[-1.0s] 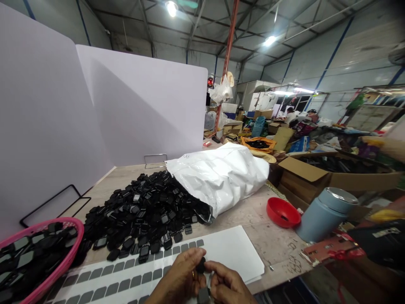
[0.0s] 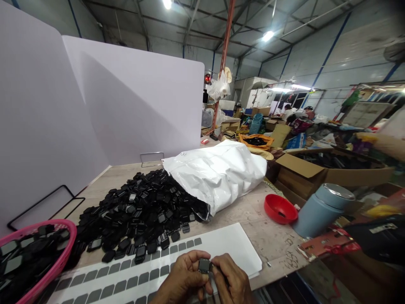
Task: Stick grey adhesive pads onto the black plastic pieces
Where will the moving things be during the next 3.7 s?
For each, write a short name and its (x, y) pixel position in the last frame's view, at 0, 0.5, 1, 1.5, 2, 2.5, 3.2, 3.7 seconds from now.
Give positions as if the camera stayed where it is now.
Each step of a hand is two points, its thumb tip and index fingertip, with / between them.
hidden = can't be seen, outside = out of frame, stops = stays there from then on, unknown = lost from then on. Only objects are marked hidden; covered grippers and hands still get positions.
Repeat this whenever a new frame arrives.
grey adhesive pad: (197, 241) (197, 241) (197, 241) (197, 241) (198, 242) (210, 239) (218, 256) (213, 267)
left hand: (207, 284)/(210, 259) (210, 285)/(212, 263) (194, 241)/(194, 244) (194, 270)/(202, 273) (194, 269)/(206, 268) (182, 255)/(188, 258) (143, 247)/(143, 246) (164, 235)/(156, 243)
right hand: (217, 268)/(210, 270) (217, 271)/(210, 273) (223, 252)/(217, 255) (208, 238)/(205, 241) (206, 239)/(203, 241) (215, 237)/(217, 243) (223, 254)/(224, 262) (215, 261)/(210, 259)

